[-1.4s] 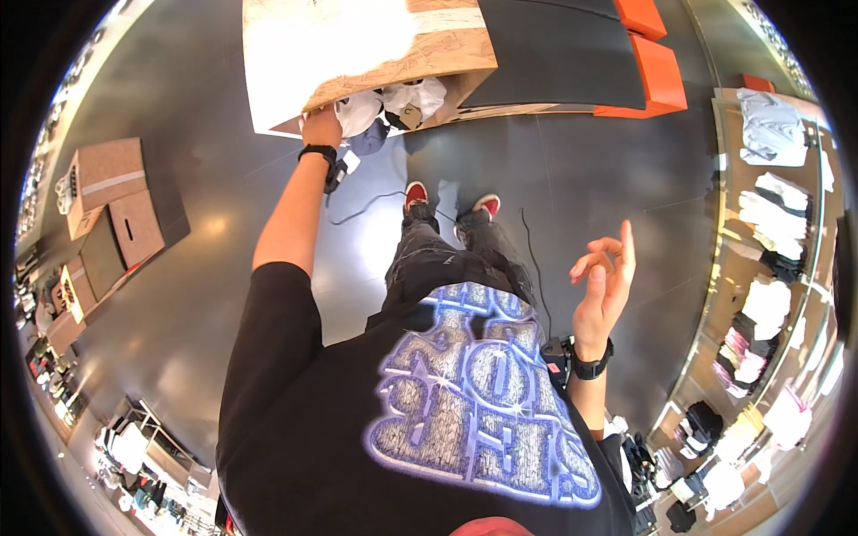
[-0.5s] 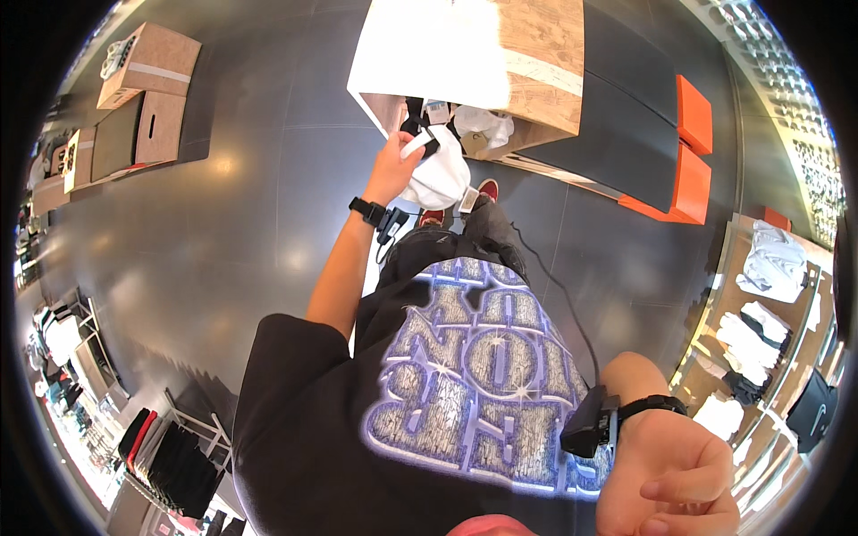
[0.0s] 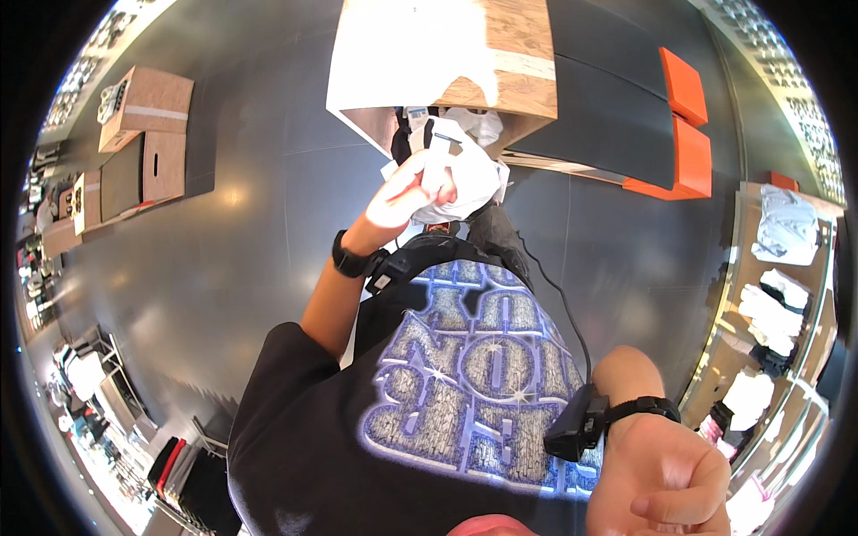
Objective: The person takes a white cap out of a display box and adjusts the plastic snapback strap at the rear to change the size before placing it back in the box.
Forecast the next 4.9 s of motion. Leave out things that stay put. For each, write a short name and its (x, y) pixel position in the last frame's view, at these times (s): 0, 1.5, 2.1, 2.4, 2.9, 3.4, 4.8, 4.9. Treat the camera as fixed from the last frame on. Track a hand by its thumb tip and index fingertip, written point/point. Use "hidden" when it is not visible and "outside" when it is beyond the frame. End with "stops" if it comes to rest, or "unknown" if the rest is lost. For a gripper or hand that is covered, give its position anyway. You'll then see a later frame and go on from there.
white snapback cap: (459, 174) (514, 226) (487, 193) (499, 207) (551, 208) (571, 236) (507, 178) (503, 188)
left hand: (438, 186)/(457, 167) (506, 242)/(535, 226) (508, 222)/(502, 232) (508, 229)/(502, 235) (491, 203)/(505, 198) (504, 220)/(527, 204) (476, 208)/(511, 235) (474, 198)/(520, 223)
right hand: outside outside (512, 248)/(515, 203) (541, 224)/(538, 208) (632, 238)/(624, 229) (659, 256)/(650, 246) (542, 259)/(545, 245) (536, 268)/(538, 254)

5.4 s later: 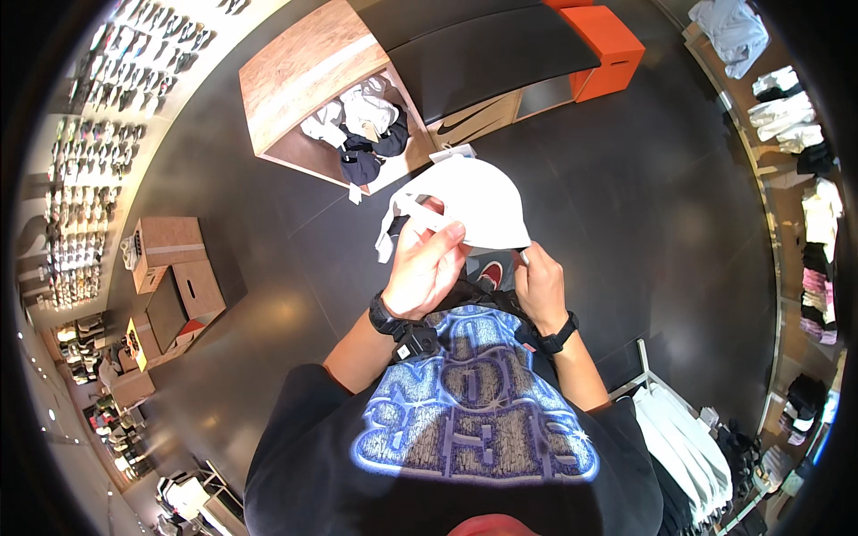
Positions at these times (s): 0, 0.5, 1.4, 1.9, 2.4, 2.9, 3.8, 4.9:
white snapback cap: (466, 204) (502, 203) (516, 244) (522, 252) (520, 257) (492, 258) (485, 263) (507, 257)
left hand: (456, 222)/(456, 196) (474, 222)/(485, 200) (524, 261)/(524, 198) (522, 266)/(535, 236) (515, 255)/(519, 209) (494, 226)/(503, 223) (486, 225)/(496, 226) (499, 255)/(504, 206)
right hand: (521, 256)/(516, 242) (516, 244)/(516, 216) (527, 255)/(513, 220) (534, 262)/(523, 228) (535, 264)/(523, 232) (514, 264)/(503, 259) (503, 271)/(502, 260) (537, 250)/(528, 230)

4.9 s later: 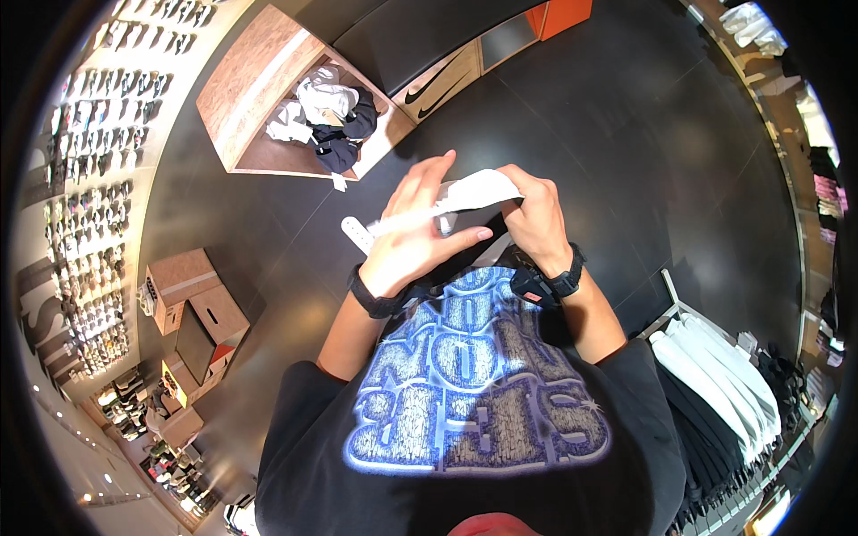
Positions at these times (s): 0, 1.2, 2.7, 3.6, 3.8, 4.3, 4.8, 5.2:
white snapback cap: (472, 212) (488, 265) (499, 154) (464, 185) (462, 183) (453, 168) (465, 177) (492, 167)
left hand: (461, 211)/(452, 159) (454, 230)/(453, 219) (443, 171)/(472, 159) (423, 177)/(443, 172) (425, 181)/(440, 178) (431, 183)/(435, 160) (426, 184)/(440, 172) (394, 192)/(457, 191)
right hand: (505, 197)/(488, 178) (508, 192)/(516, 189) (546, 164)/(577, 157) (511, 193)/(527, 157) (523, 188)/(543, 174) (471, 238)/(466, 209) (490, 222)/(481, 207) (485, 209)/(479, 200)

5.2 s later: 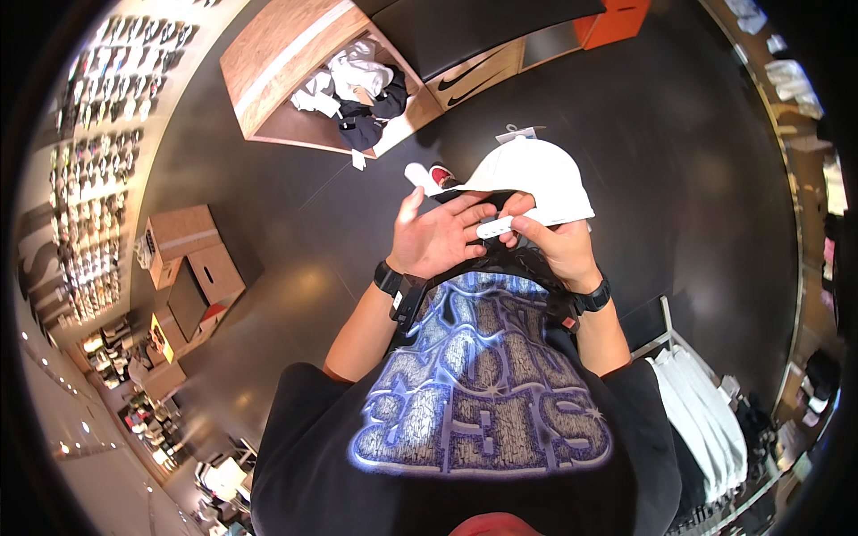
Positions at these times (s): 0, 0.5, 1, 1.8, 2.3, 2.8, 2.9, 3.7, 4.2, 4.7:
white snapback cap: (530, 181) (456, 113) (334, 64) (289, 99) (265, 147) (261, 180) (263, 181) (279, 196) (308, 140) (325, 110)
left hand: (424, 186)/(487, 196) (429, 166)/(438, 173) (302, 133)/(336, 105) (296, 122)/(298, 118) (270, 167)/(279, 161) (267, 194)/(276, 185) (271, 192)/(279, 184) (296, 181)/(304, 179) (311, 133)/(320, 131) (322, 104)/(328, 104)
right hand: (515, 222)/(510, 212) (457, 161)/(450, 159) (356, 89)/(354, 89) (313, 88)/(301, 88) (285, 134)/(273, 143) (275, 164)/(268, 174) (277, 161)/(271, 171) unknown

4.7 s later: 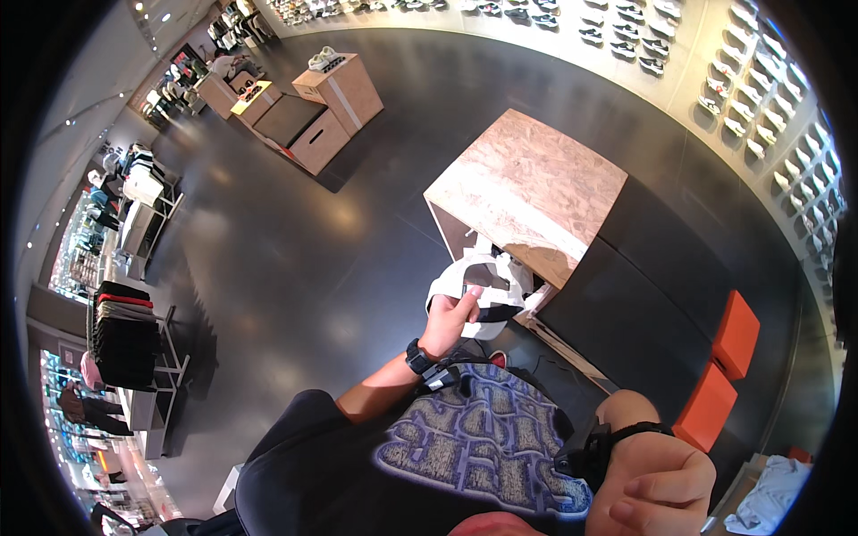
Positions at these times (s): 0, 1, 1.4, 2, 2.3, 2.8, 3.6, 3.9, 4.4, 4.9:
white snapback cap: (475, 292) (461, 293) (449, 286) (415, 286) (382, 301) (311, 284) (315, 285) (319, 281) (300, 272) (301, 269)
left hand: (479, 289)/(482, 292) (466, 294)/(470, 292) (461, 290)/(464, 291) (423, 296)/(432, 310) (388, 302)/(399, 308) (309, 293)/(321, 293) (319, 293)/(327, 284) (316, 289)/(315, 278) (306, 289)/(303, 279) (309, 283)/(307, 271)
right hand: outside outside/(600, 530) (545, 407)/(579, 392) (448, 312)/(439, 311) (418, 295)/(406, 310) (350, 263)/(345, 279) (338, 274)/(331, 280) (334, 272)/(326, 280) (322, 267)/(313, 274) (321, 272)/(314, 278)

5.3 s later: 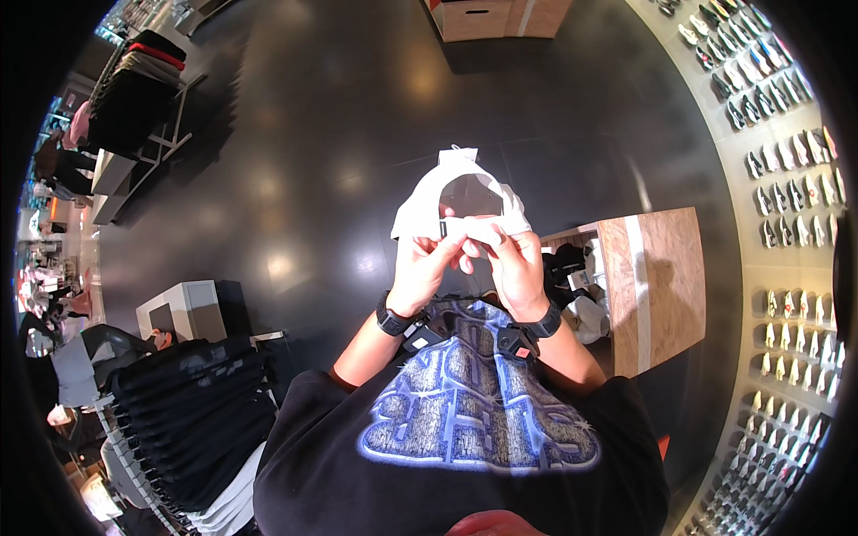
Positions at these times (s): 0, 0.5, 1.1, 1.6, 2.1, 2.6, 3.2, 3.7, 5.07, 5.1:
white snapback cap: (460, 201) (465, 206) (474, 197) (466, 201) (481, 142) (547, 141) (569, 226) (556, 297) (560, 420) (560, 418)
left hand: (457, 227)/(467, 221) (458, 230)/(466, 212) (467, 222)/(467, 189) (464, 224)/(476, 229) (477, 167)/(476, 175) (540, 151)/(526, 163) (567, 237)/(552, 243) (523, 300)/(531, 305) (546, 408)/(536, 418) (546, 408)/(537, 417)
right hand: (493, 227)/(467, 223) (496, 238)/(472, 224) (494, 224)/(473, 225) (499, 219)/(480, 223) (512, 163)/(498, 161) (578, 171)/(551, 165) (585, 253)/(572, 247) (560, 326)/(555, 321) (542, 433)/(532, 434) (542, 432)/(532, 434)

